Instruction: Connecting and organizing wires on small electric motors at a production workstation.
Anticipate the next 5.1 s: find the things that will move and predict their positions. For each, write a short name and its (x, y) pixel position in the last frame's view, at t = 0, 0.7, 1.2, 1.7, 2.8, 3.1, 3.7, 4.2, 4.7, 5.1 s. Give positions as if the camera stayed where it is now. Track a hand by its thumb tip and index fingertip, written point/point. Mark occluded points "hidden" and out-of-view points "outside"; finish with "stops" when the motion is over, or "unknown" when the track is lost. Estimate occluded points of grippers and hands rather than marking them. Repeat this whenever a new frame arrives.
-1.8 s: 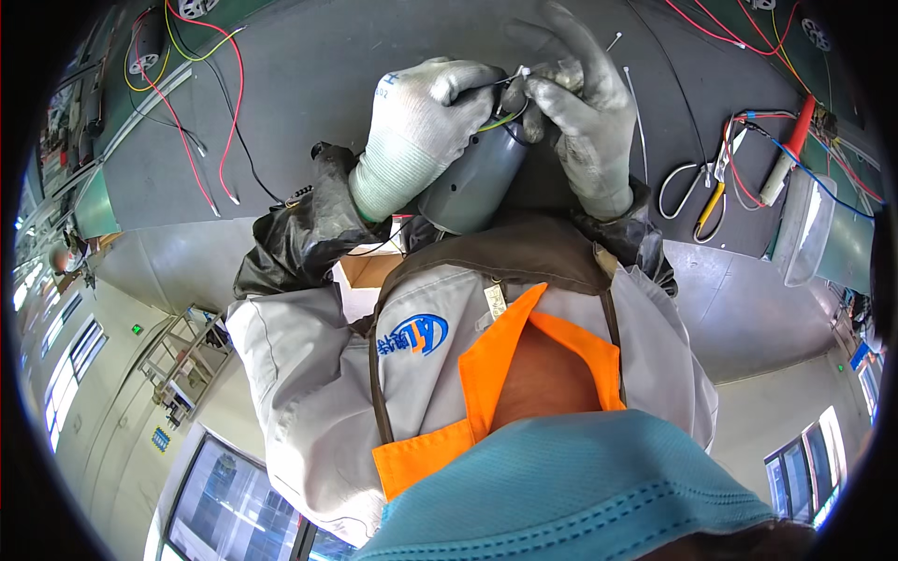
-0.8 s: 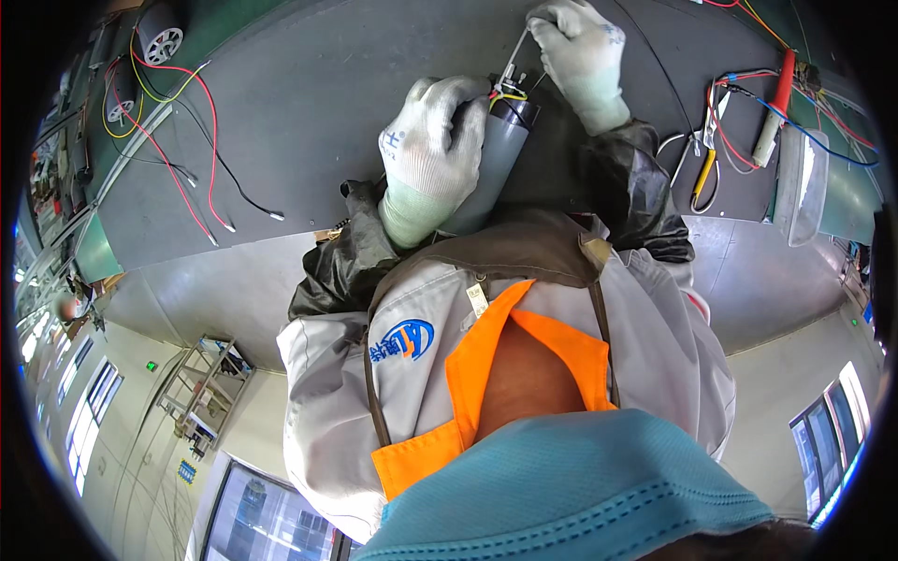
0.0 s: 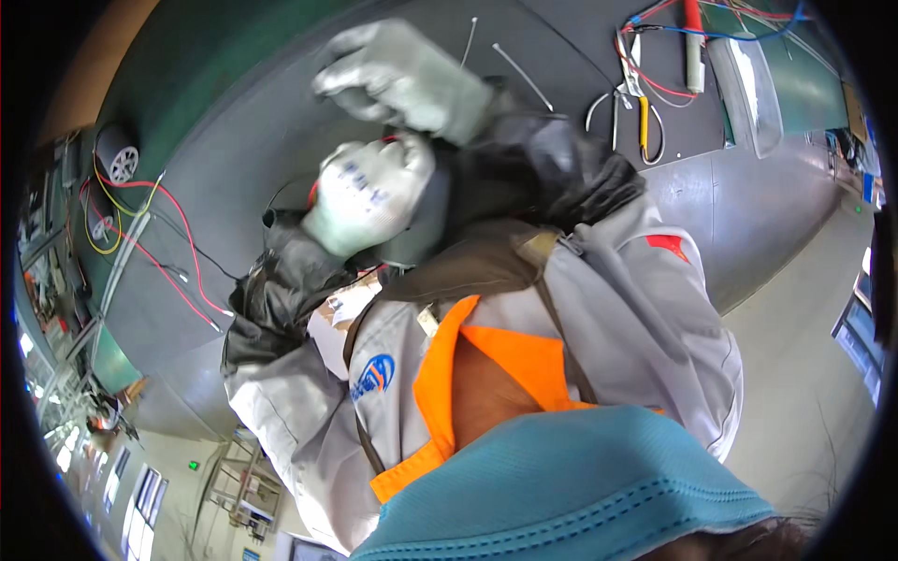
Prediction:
grey electric motor with wires: (418, 210) (394, 173) (432, 162) (439, 150) (184, 44) stops
yellow-handled scissors: (629, 95) (645, 144) (601, 189) (509, 111) (545, 61) (543, 89) stops
blue test cable with clip: (723, 34) (723, 34) (723, 34) (723, 34) (723, 34) (754, 54) (553, 266) (542, 262) (551, 271) (554, 261)
white zip tie: (434, 68) (441, 49) (417, 75) (413, 74) (264, 124) hidden hidden hidden hidden hidden
left hand: (402, 176)/(409, 141) (412, 90)/(412, 82) (383, 53)/(403, 43) (415, 45)/(395, 31) (215, 138)/(210, 117) (312, 257)/(320, 225) (359, 194)/(380, 170) (405, 184)/(402, 153) (392, 188)/(402, 156) (405, 182)/(411, 165)
right hand: (331, 62)/(326, 73) (611, 184)/(659, 150) (582, 218)/(577, 178) (488, 149)/(516, 99) (500, 104)/(472, 87) (717, 56)/(705, 44) (456, 219)/(425, 188) (432, 207)/(419, 125) (433, 206)/(423, 139) (431, 209)/(419, 142)

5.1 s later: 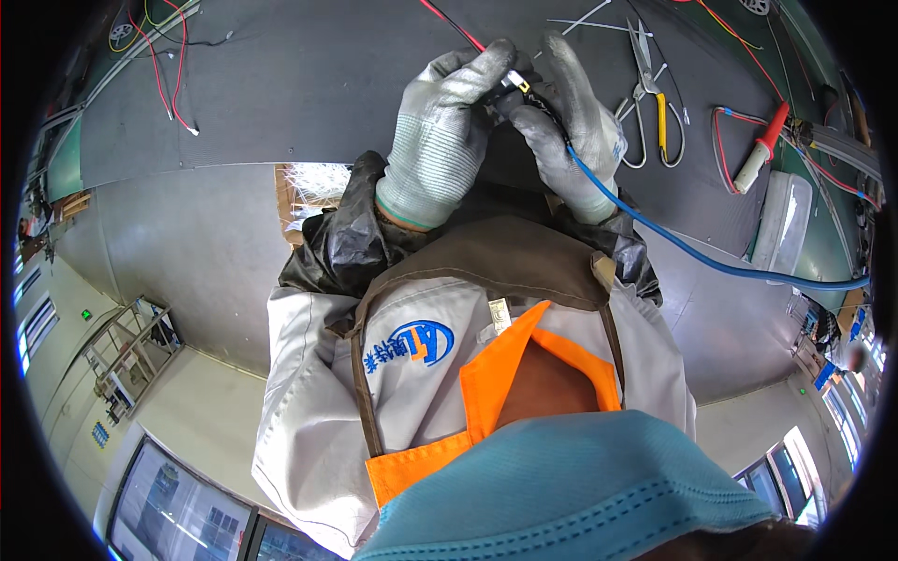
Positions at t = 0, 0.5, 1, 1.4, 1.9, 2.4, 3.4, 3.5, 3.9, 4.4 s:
grey electric motor with wires: hidden hidden hidden hidden hidden hidden hidden hidden outside (511, 82)
red and white test probe: (762, 147) (762, 147) (762, 141) outside outside (743, 130) (754, 169) stops
blue test cable with clip: (638, 217) (634, 186) (628, 121) (642, 122) (653, 111) (687, 101) hidden hidden hidden hidden
left hand: (503, 68)/(510, 64) (456, 60)/(479, 51) (420, 40)/(454, 26) (426, 32)/(471, 31) (413, 29)/(444, 18) outside/(485, 6) unknown
right hand: (500, 118)/(546, 41) (478, 106)/(505, 28) (751, 152)/(753, 160) outside outside (728, 165)/(750, 150) (491, 53)/(479, 32) (492, 51)/(479, 22) (552, 39)/(562, 3) (445, 115)/(437, 101)

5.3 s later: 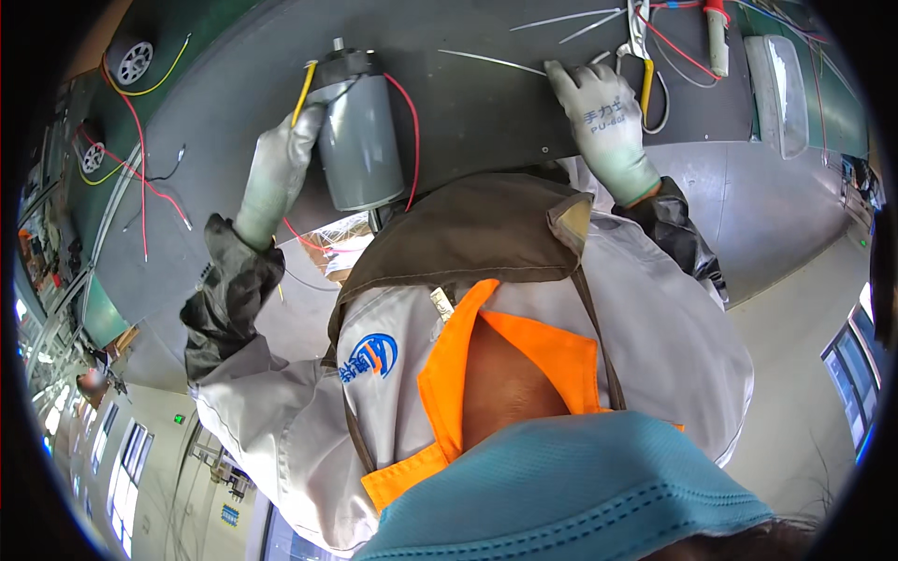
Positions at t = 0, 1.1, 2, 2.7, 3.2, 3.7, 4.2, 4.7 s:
grey electric motor with wires: (356, 133) (357, 144) (394, 142) (425, 124) (417, 138) (408, 131) (407, 124) (427, 120)
yellow-handled scissors: (637, 56) (637, 56) (637, 56) (637, 56) (637, 56) (637, 56) (645, 135) (542, 52)
white zip tie: (491, 60) (305, 85) (389, 45) (430, 27) (436, 28) (444, 28) (473, 4) (410, 7)
left hand: (314, 109)/(313, 126) (293, 103)/(326, 104) (368, 65)/(369, 53) (384, 83)/(370, 58) (392, 92)/(395, 71) (394, 101)/(392, 64) (432, 39)/(442, 27) (388, 4)/outside
right hand: (565, 92)/(553, 64) (365, 117)/(356, 104) (377, 48)/(354, 37) outside (415, 24)/(409, 42) outside (617, 174)/(659, 141) (542, 91)/(542, 58)

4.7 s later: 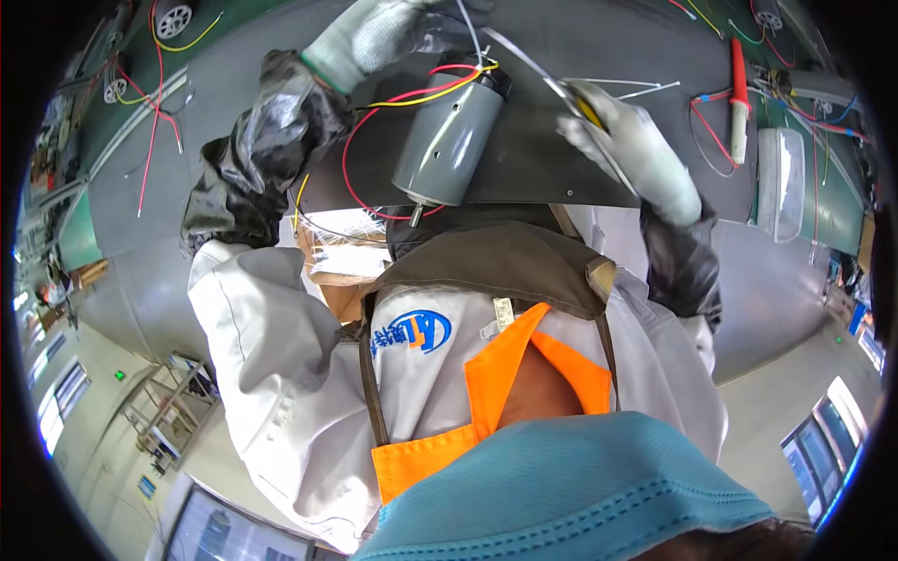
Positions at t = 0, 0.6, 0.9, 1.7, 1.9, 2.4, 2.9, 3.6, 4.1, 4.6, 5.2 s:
grey electric motor with wires: (452, 137) (454, 131) (420, 99) outside stops
yellow-handled scissors: (572, 101) (582, 88) (616, 92) stops
red and white test probe: (738, 101) (738, 101) (738, 101) (738, 101) (738, 101) (738, 101) (738, 101) (738, 101) (738, 93) outside outside
blue test cable with clip: hidden hidden hidden (823, 122) (821, 108) (817, 81) (651, 145) (629, 150) (562, 70) (631, 95) (650, 102)
white zip tie: (470, 28) (302, 51) stops
left hand: (456, 16)/outside (303, 64)/(290, 20) (419, 133)/(384, 81) (349, 115)/(366, 109) (433, 190)/(452, 187) (447, 105)/(463, 98) (410, 38)/(437, 26) (439, 61)/(472, 44) (388, 62)/(410, 45) (420, 46)/(447, 26) (417, 36)/(453, 20)
right hand: (565, 134)/(571, 107) (567, 116)/(586, 70) (435, 98)/(461, 97) (791, 139)/(789, 128) (680, 76)/(668, 64) (775, 88)/(772, 76) (510, 98)/(484, 54) (495, 74)/(493, 22) (727, 111)/(731, 122) outside outside

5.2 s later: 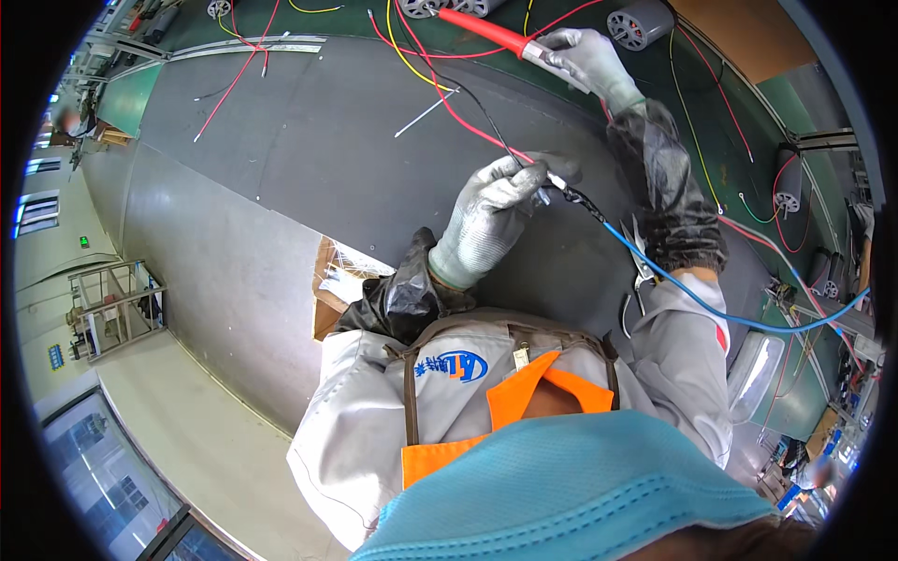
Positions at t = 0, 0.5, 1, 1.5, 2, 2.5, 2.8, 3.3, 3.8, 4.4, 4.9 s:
grey electric motor with wires: hidden hidden hidden outside (504, 127) (506, 191) (496, 185) (527, 237) (569, 270) (568, 268) (555, 266)
red and white test probe: (512, 42) (732, 278) (750, 319) stops
blue test cable with clip: (666, 278) (646, 250) (759, 257) stops
white zip tie: hidden hidden hidden hidden hidden hidden (697, 301) (692, 293) (728, 307) (527, 258) (570, 195)
left hand: (532, 162)/(561, 160) (509, 140)/(553, 148) (246, 172)/(213, 173) outside (526, 125)/(473, 74) (464, 130)/(485, 160) (474, 129)/(433, 155) (518, 193)/(500, 187) (567, 228)/(555, 216) (569, 214)/(513, 231) (564, 207)/(551, 201)
right hand: (548, 54)/(544, 44) (740, 319)/(747, 304) (680, 174)/(662, 148) (452, 246)/(439, 239) (597, 195)/(614, 155) (437, 286)/(440, 271) (461, 291)/(448, 266) (718, 305)/(724, 285) (750, 327)/(749, 325) (594, 270)/(596, 255) (583, 271)/(592, 244)

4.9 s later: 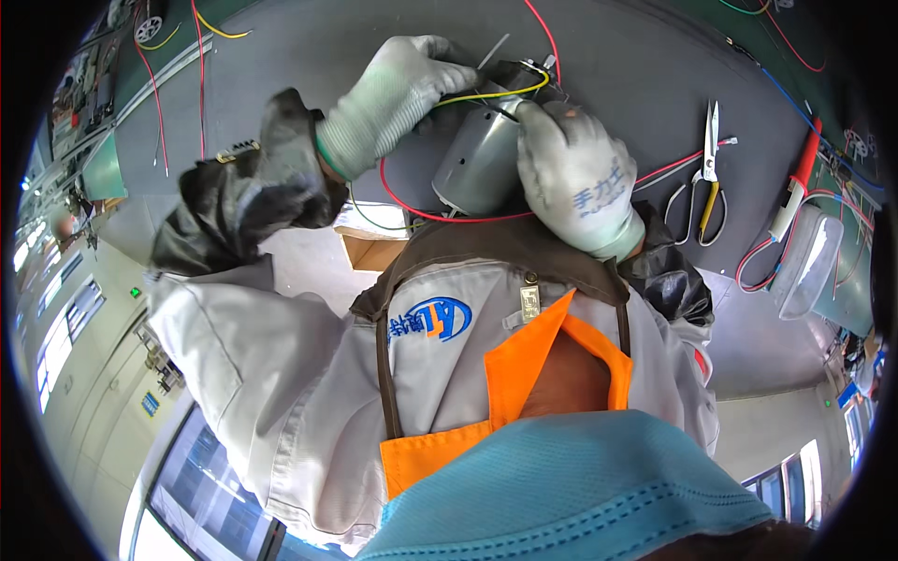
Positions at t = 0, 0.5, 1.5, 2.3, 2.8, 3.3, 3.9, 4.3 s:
grey electric motor with wires: (487, 147) (497, 156) (511, 154) (520, 167) (521, 164) (522, 161) (524, 165) (388, 31)
yellow-handled scissors: (707, 177) (707, 177) (707, 177) (707, 177) (708, 197) (668, 172) (703, 139) (716, 144)
white zip tie: (492, 53) (540, 75) (580, 78) (630, 97) (663, 113) (581, 72) (385, 161) (385, 161)
left hand: (476, 72)/(470, 69) (512, 85)/(515, 82) (511, 90)/(509, 59) (544, 148)/(565, 133) (604, 140)/(620, 114) (555, 11)/(594, 18) (431, 106)/(445, 53) (384, 28)/(334, 13)
right hand: (530, 143)/(527, 106) (583, 86)/(575, 52) (618, 68)/(617, 63) (629, 72)/(609, 60) (679, 247)/(711, 224) (648, 204)/(659, 154) (647, 147)/(674, 117) (384, 11)/outside

